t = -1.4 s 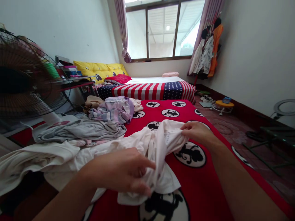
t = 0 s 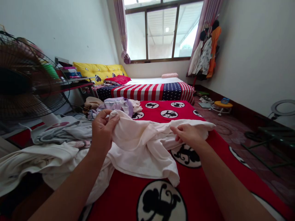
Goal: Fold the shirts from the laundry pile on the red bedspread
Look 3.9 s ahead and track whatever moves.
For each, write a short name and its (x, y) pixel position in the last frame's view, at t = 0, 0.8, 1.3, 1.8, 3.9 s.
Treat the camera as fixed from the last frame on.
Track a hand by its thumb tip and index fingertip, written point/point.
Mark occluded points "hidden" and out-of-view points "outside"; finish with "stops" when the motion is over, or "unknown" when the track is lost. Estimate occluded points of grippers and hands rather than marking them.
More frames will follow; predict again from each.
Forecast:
white T-shirt with blue print: (147, 142) (151, 165) (171, 143) (163, 140) (180, 176)
left hand: (120, 116)/(115, 115) (139, 133)/(136, 114) (117, 113)/(117, 114) (120, 115)/(118, 111) (89, 108)/(104, 114)
right hand: (171, 127)/(175, 136) (167, 145)/(157, 138) unknown

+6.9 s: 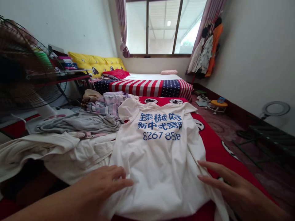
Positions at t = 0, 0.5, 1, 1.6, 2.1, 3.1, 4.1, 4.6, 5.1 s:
white T-shirt with blue print: (160, 153) (162, 152) (163, 152) (163, 152) (164, 152) (167, 150) (160, 147) (161, 149) (161, 146)

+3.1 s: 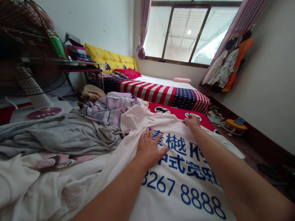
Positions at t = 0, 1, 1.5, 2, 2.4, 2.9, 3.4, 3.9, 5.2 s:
white T-shirt with blue print: (175, 184) (167, 181) (169, 185) (170, 184) (173, 185) (173, 185) (173, 185) (171, 189) (169, 192)
right hand: (182, 119)/(185, 116) (183, 135)/(189, 129) (196, 133)/(201, 127) (186, 135)/(189, 127) (191, 134)/(196, 128) (181, 125)/(185, 120) (192, 130)/(191, 127) (221, 137)/(222, 135) (187, 136)/(190, 130)

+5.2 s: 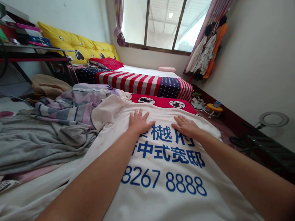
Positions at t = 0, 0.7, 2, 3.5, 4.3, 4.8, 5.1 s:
white T-shirt with blue print: (161, 178) (161, 178) (161, 178) (154, 184) (155, 185) (165, 203) (163, 203)
right hand: (172, 125)/(176, 118) (173, 145)/(172, 132) outside/(197, 209) (154, 157)/(148, 156) (154, 158)/(149, 156) (156, 155)/(152, 150) (156, 155)/(155, 148)

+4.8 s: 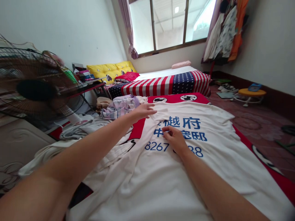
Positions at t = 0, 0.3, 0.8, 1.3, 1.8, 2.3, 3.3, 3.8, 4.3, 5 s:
white T-shirt with blue print: (173, 160) (172, 160) (170, 154) (177, 158) (183, 155) (186, 153) (182, 143) (184, 144) (186, 145) (189, 148)
left hand: (158, 112)/(156, 107) (138, 152)/(136, 146) (128, 165)/(124, 165) (139, 161)/(151, 153) (172, 133)/(179, 135) (165, 122)/(161, 116) (165, 121)/(160, 115) (164, 121)/(160, 115) (165, 121)/(160, 116) (168, 123)/(162, 116)
right hand: (164, 132)/(162, 131) (165, 133)/(164, 130) (164, 116)/(167, 110) (161, 103)/(159, 98) (174, 115)/(174, 116) (175, 106)/(179, 107) (155, 102)/(157, 100) unknown

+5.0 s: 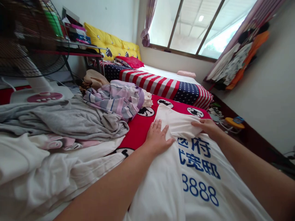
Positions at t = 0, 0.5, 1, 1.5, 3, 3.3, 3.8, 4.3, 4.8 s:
white T-shirt with blue print: (187, 172) (185, 187) (185, 187) (185, 187) (189, 181) (190, 193) (190, 199) (183, 191) (178, 179)
left hand: (176, 138)/(168, 125) (180, 146)/(168, 125) (178, 141)/(168, 125) (177, 163)/(172, 144) (188, 151)/(187, 139) (183, 141)/(184, 130) (183, 141)/(186, 135) (188, 147)/(191, 139) (201, 144)/(191, 135)
right hand: (191, 123)/(194, 127) (181, 133)/(181, 121) (175, 158)/(176, 140) (187, 156)/(183, 147) (238, 143)/(240, 142) (204, 119)/(204, 113) outside outside outside

